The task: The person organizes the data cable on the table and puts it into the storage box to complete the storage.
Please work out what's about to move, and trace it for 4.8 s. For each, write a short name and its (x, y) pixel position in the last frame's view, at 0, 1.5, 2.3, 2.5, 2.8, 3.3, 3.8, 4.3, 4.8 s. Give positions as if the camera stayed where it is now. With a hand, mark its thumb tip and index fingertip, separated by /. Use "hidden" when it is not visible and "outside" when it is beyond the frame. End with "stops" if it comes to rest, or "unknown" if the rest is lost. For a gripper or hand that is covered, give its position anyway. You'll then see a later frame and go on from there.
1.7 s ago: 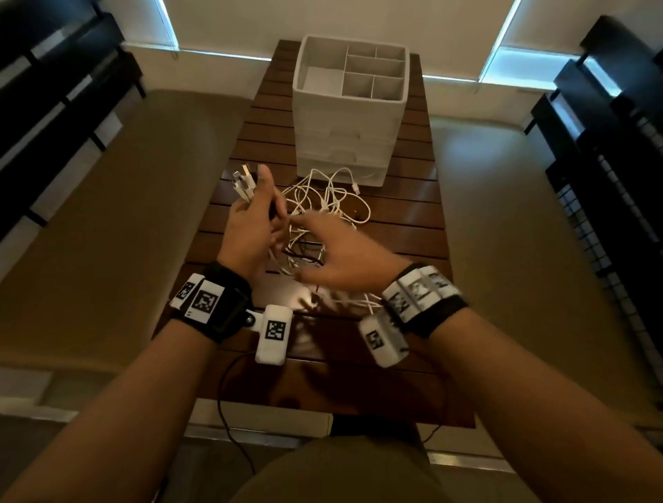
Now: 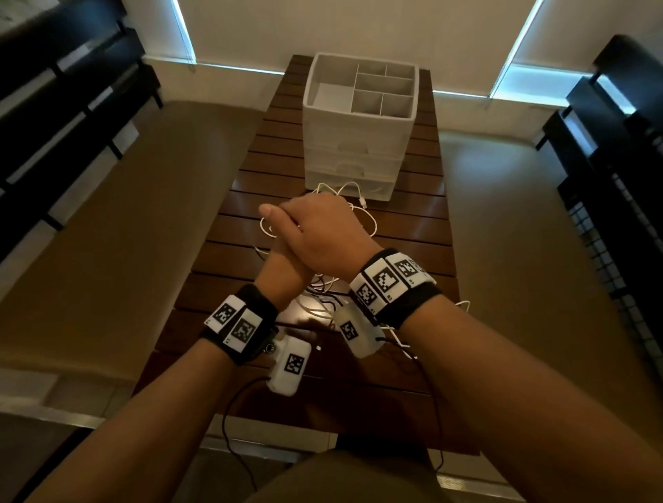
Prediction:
bundle of data cables: (316, 294) (328, 313) (310, 272) (308, 276) (320, 285) (318, 291) (322, 288) (307, 264) (310, 265)
white data cable: hidden (332, 141) (318, 214) (333, 258) (319, 230) (310, 229) hidden hidden hidden
left hand: (316, 258)/(311, 246) (307, 239)/(293, 264) (298, 184)/(317, 206) (298, 188)/(307, 215) (302, 206)/(312, 231) (294, 216)/(311, 239) (329, 227)/(336, 230) (301, 169)/(308, 208) (293, 176)/(302, 220)
right hand: (265, 205)/(292, 236) (345, 149)/(342, 154) (332, 257)/(332, 258) (343, 275)/(342, 277) (323, 222)/(322, 247) (318, 226)/(319, 238) (324, 241)/(309, 231) (314, 224)/(321, 218) (308, 231)/(312, 247)

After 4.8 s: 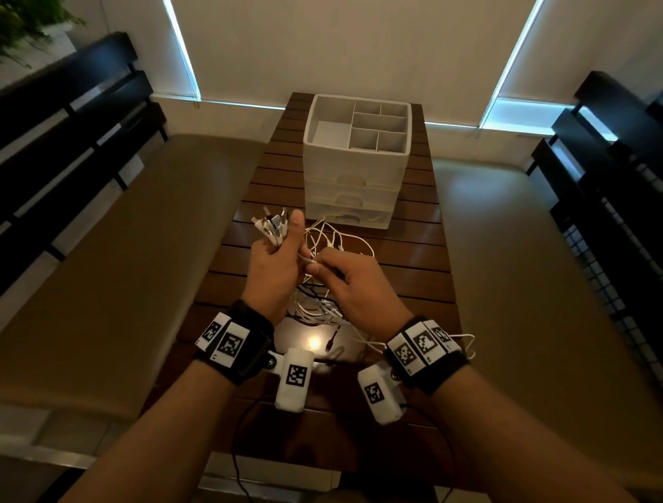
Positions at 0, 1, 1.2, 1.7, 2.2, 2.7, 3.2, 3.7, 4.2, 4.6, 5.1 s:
bundle of data cables: (313, 299) (306, 305) (307, 308) (306, 309) (318, 330) (327, 348) (327, 341) (311, 316) (315, 322) (327, 353) (320, 290)
white data cable: hidden hidden hidden hidden hidden (329, 249) (323, 199) (328, 212) (329, 212) (326, 172) (327, 233)
left hand: (297, 214)/(305, 255) (260, 217)/(243, 248) (254, 216)/(237, 248) (293, 226)/(283, 268) (300, 246)/(284, 277) (305, 266)/(284, 290) (297, 256)/(290, 284) (299, 229)/(312, 244) (315, 240)/(321, 257) (328, 275)/(334, 292) (308, 197)/(329, 209)
right hand: (311, 265)/(315, 280) (384, 302)/(422, 328) (391, 302)/(430, 337) (287, 322)/(288, 291) (302, 350)/(325, 356) (333, 247)/(341, 264) (334, 197)/(327, 200) (314, 273)/(310, 268) (352, 217)/(328, 249) (342, 164)/(325, 179) (333, 269)/(337, 279)

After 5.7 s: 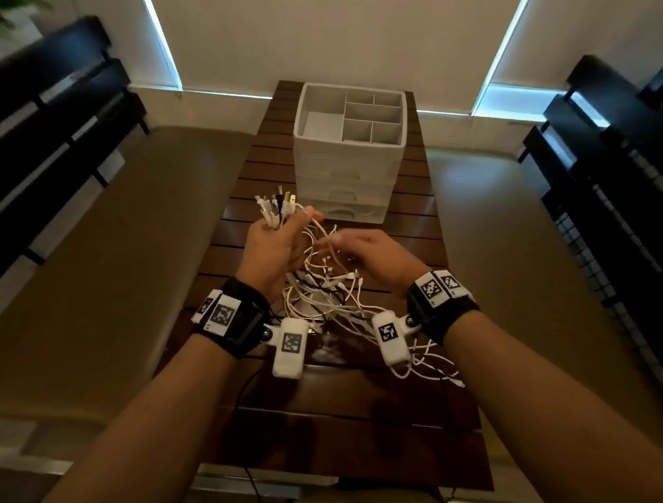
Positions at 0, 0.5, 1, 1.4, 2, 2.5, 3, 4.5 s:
bundle of data cables: (323, 303) (323, 344) (311, 280) (317, 281) (323, 302) (323, 309) (325, 310) (309, 313)
white data cable: (323, 233) (335, 179) (321, 245) (316, 241) hidden hidden hidden hidden
thick white data cable: hidden hidden hidden hidden (329, 237) (326, 248) (329, 260) hidden
left hand: (308, 212)/(320, 221) (315, 255)/(322, 264) (328, 202)/(328, 214) (327, 204)/(322, 217) (314, 226)/(322, 214) (319, 216)/(329, 242) (327, 224)/(329, 251) (289, 202)/(272, 240)
right hand: (335, 234)/(319, 250) (320, 183)/(312, 184) (324, 284)/(328, 303) (332, 267)/(344, 264) (345, 199)/(341, 200) (325, 216)/(315, 202) (326, 217)/(323, 216) (282, 280)/(295, 292)

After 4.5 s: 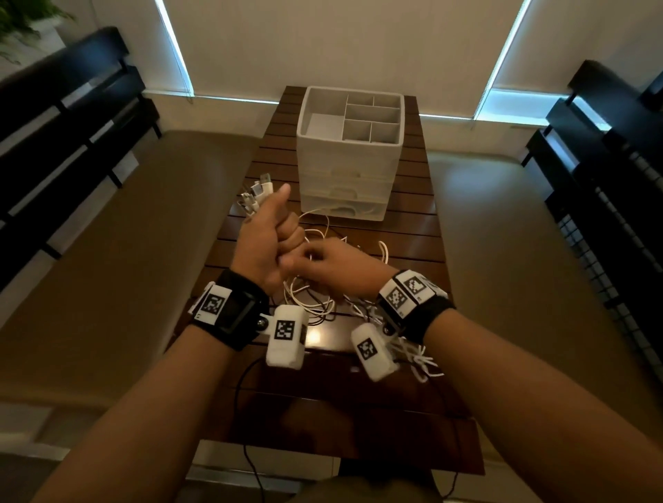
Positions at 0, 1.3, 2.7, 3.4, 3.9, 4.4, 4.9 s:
bundle of data cables: (306, 294) (329, 259) (323, 323) (334, 315) (338, 318) (335, 319) (332, 353)
thick white data cable: hidden hidden hidden (361, 233) (385, 211) (352, 220) (426, 188)
left hand: (288, 190)/(272, 224) (314, 266)/(307, 276) (323, 330)/(315, 331) (318, 322)/(310, 327) (317, 323)/(313, 323) (326, 329)/(323, 320) (318, 324)/(307, 332)
right hand: (281, 263)/(294, 275) (363, 275)/(374, 281) (345, 315)/(341, 315) (382, 230)/(369, 247) (417, 201)/(395, 211) (375, 210)/(360, 217) (482, 165)/(458, 172)

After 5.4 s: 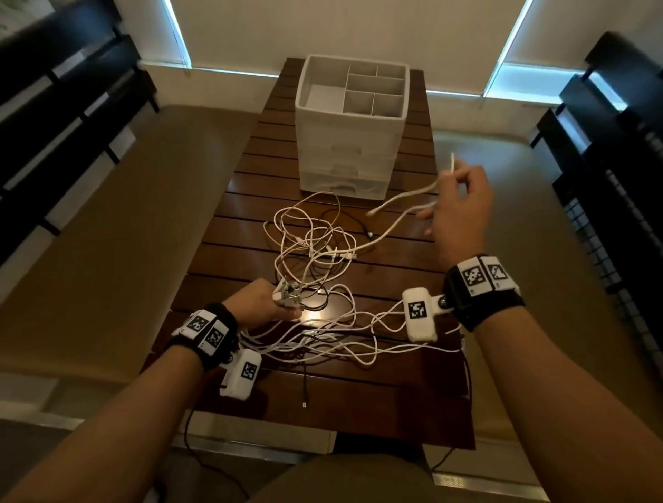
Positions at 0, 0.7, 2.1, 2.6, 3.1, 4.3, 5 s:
bundle of data cables: (321, 337) (299, 294) (286, 287) (290, 291) (293, 317) (292, 337) (323, 324)
left hand: (300, 316)/(291, 316) (264, 209)/(270, 246) (228, 213)/(214, 237) (249, 239)/(243, 262) (321, 297)/(308, 302) (325, 319)/(307, 325) (297, 236)/(285, 270)
right hand: (448, 172)/(445, 184) (339, 242)/(353, 225) (378, 298)/(382, 307) (374, 275)/(382, 277) (316, 298)/(326, 291) (317, 336)/(307, 288) (366, 326)/(360, 265)

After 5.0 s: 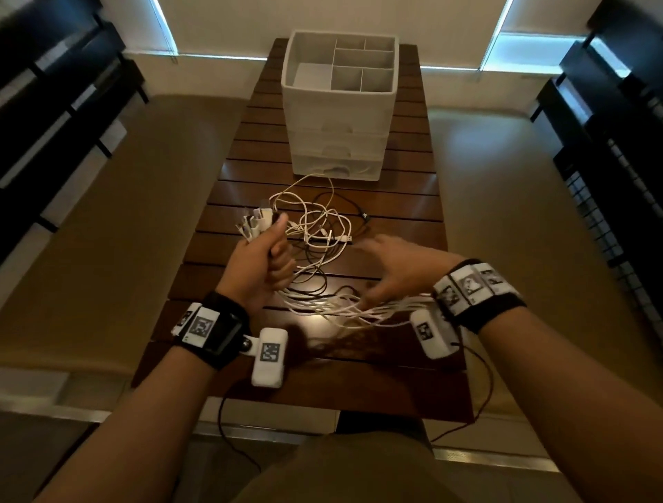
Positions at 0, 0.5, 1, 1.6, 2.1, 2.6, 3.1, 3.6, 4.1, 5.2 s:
bundle of data cables: (316, 304) (310, 298) (329, 305) (329, 310) (325, 302) (318, 269) (316, 277) (295, 262) (324, 310) (323, 278)
black data cable: (347, 204) (347, 204) (344, 198) (325, 148) (300, 123) (318, 206) (296, 211) (284, 228) (294, 184) (288, 191)
tangle of thin white cables: (313, 223) (313, 223) (313, 223) (313, 223) (313, 223) (313, 223) (313, 223) (313, 223) (290, 191) (311, 225)
left hand: (286, 217)/(274, 251) (310, 230)/(294, 249) (300, 243)/(279, 259) (302, 254)/(281, 268) (292, 234)/(277, 259) (304, 192)/(305, 194) (303, 209)/(303, 205) (262, 201)/(268, 242) (286, 242)/(266, 263) (297, 198)/(293, 196)
right hand: (360, 305)/(353, 245) (291, 311)/(313, 317) (355, 222)/(364, 205) (346, 187)/(352, 186) (342, 87)/(348, 87) (309, 214)/(304, 207) (302, 191)/(289, 183) (291, 234)/(292, 238) (295, 131)/(296, 139) (293, 186)/(264, 167)

